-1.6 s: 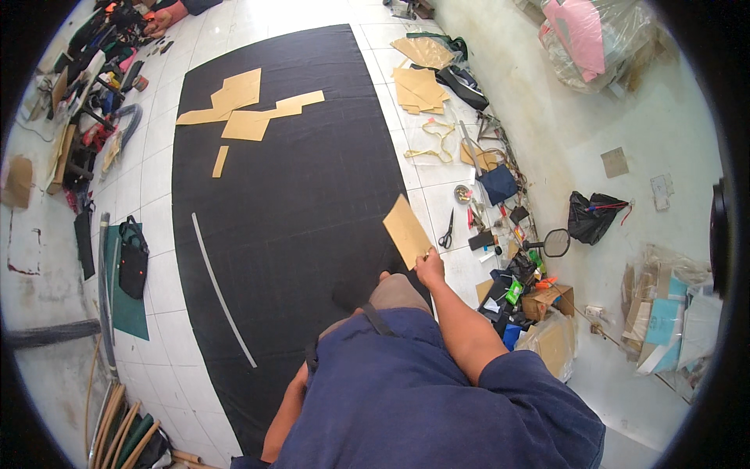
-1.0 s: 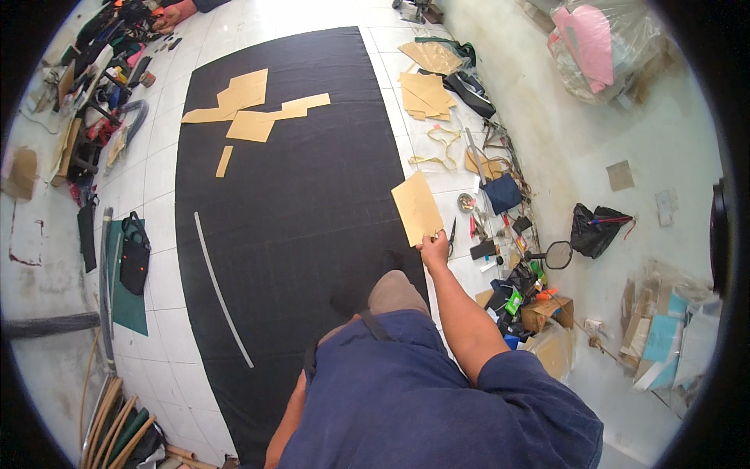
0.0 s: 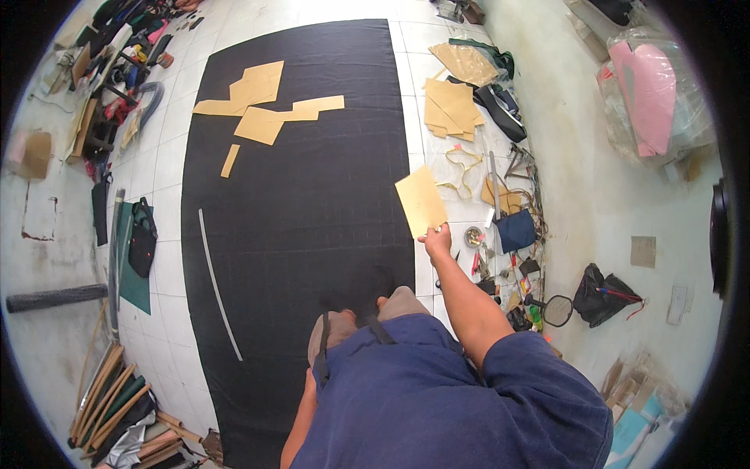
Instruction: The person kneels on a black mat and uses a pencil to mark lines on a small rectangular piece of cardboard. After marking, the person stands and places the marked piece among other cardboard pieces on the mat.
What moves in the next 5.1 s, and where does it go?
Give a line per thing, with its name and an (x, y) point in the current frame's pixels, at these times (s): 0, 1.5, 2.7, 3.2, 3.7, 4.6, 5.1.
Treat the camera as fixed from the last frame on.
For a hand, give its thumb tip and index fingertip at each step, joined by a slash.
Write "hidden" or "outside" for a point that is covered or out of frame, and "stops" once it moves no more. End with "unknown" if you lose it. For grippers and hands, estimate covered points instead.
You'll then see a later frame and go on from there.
small rectangular cardboard piece: (421, 202) (411, 245) (363, 164) (368, 183) (428, 160) (459, 102) (444, 247)
right hand: (429, 227)/(434, 221) (431, 259)/(433, 251) (385, 197)/(384, 192) (391, 213)/(390, 207) (439, 194)/(440, 190) (464, 140)/(466, 135) (452, 262)/(453, 257)

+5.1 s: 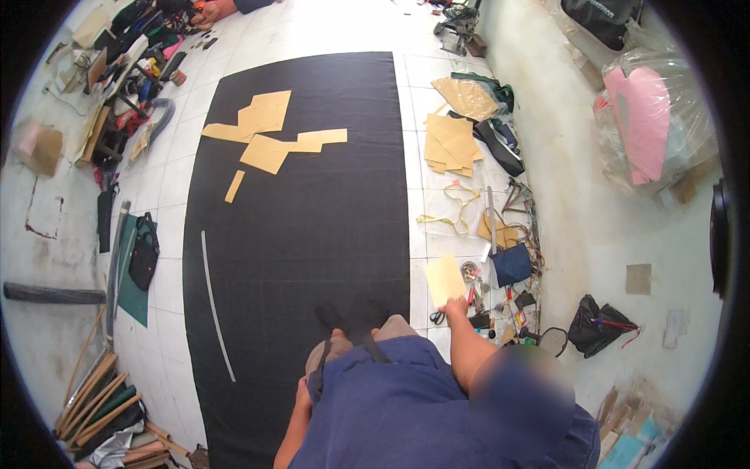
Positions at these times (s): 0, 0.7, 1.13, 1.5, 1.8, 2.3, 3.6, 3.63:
small rectangular cardboard piece: (445, 280) (423, 245) (385, 218) (368, 173) (334, 147) stops
left hand: (318, 374)/(312, 372) (323, 368)/(317, 373) (331, 402)/(331, 404) (336, 418)/(336, 417) (333, 414)/(333, 412) (322, 401)/(322, 396) (262, 400)/(262, 398) (260, 396)/(261, 396)
right hand: (451, 296)/(453, 292) (433, 267)/(435, 263) (397, 231)/(397, 229) (365, 195)/(373, 193) (372, 267)/(377, 260) (400, 258)/(402, 236) (266, 315)/(263, 288) (264, 311)/(262, 284)

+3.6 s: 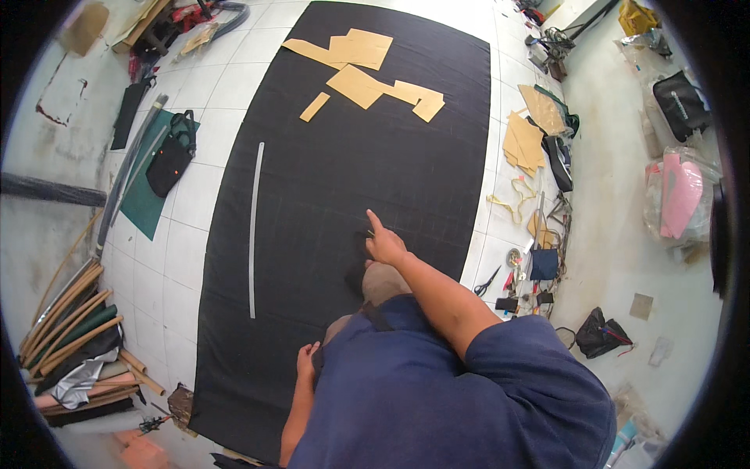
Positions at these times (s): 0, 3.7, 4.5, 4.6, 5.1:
right hand: (371, 240)/(372, 210) (353, 266)/(379, 241) (385, 320)/(392, 317) (384, 303)/(392, 300) (377, 318)/(385, 315)

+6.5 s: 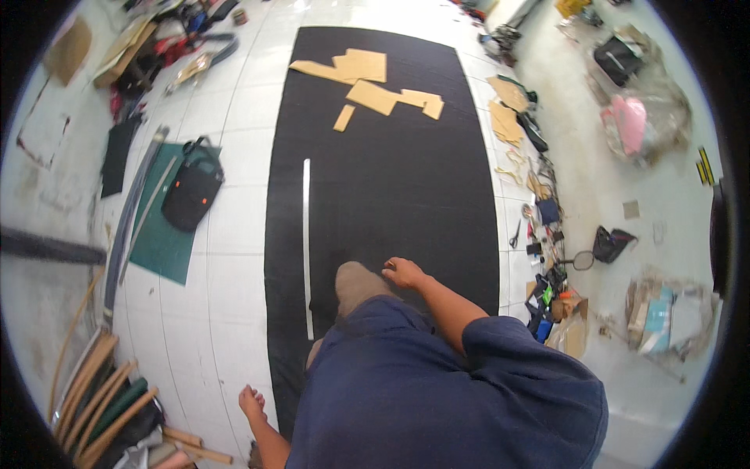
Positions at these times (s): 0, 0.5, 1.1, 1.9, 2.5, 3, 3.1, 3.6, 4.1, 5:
left hand: (245, 384)/(248, 385) (262, 374)/(259, 375) (182, 290)/(185, 293) (153, 174)/(153, 177) (177, 204)/(174, 206) (174, 213)/(173, 215) (176, 213)/(177, 214) (188, 157)/(183, 160) (181, 191)/(179, 193) (204, 213)/(205, 211)
right hand: (386, 273)/(389, 266) (367, 274)/(373, 272) (339, 233)/(346, 235) (250, 315)/(255, 322) (258, 293)/(266, 301) (265, 330)/(268, 336) (263, 329)/(266, 335) (191, 309)/(194, 317) (210, 308)/(214, 316) (254, 350)/(255, 352)

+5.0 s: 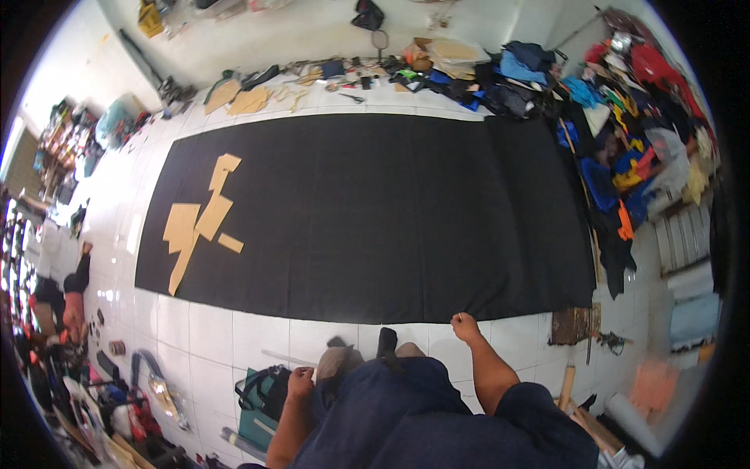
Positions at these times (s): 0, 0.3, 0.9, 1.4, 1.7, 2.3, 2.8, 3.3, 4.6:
left hand: (309, 371)/(308, 373) (295, 382)/(294, 385) (309, 373)/(305, 375) (315, 371)/(311, 374) (317, 367)/(314, 371) (311, 365)/(309, 369) (302, 368)/(300, 372) (230, 352)/(232, 358) (198, 217)/(200, 225)
right hand: (446, 318)/(448, 320) (444, 341)/(443, 343) (448, 331)/(448, 329) (458, 339)/(455, 343) (456, 331)/(456, 335) (448, 328)/(449, 330) (425, 307)/(426, 311) (360, 291)/(362, 294) (261, 140)/(268, 143)

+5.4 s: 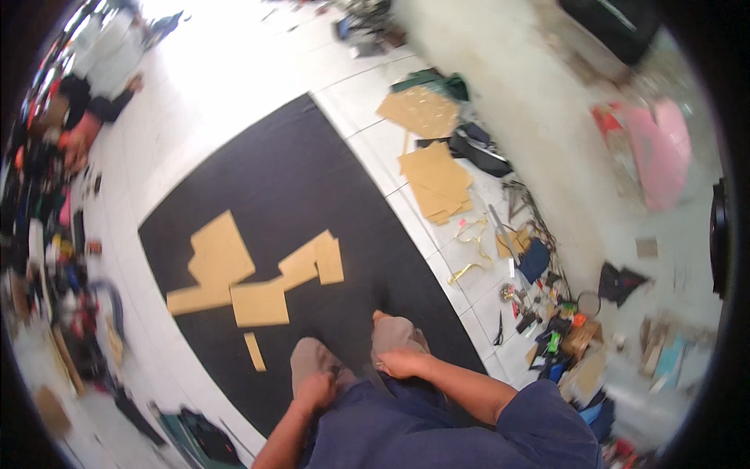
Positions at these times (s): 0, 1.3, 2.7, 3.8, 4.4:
small rectangular cardboard piece: (329, 260) (339, 258) (358, 246) (324, 265) (311, 260)
wide cardboard strip: (302, 256) (302, 256) (333, 231) (306, 246) (289, 236)
large rectangular cardboard piece: (259, 305) (259, 305) (255, 304) (257, 312) (246, 290)
left hand: (334, 387)/(330, 383) (312, 301)/(306, 282) (291, 291)/(284, 275) (276, 309)/(268, 288) (236, 282)/(229, 276)
right hand: (380, 368)/(385, 364) (346, 261)/(328, 252) (361, 241)/(361, 227) (329, 262)/(329, 257) (314, 259)/(310, 253)

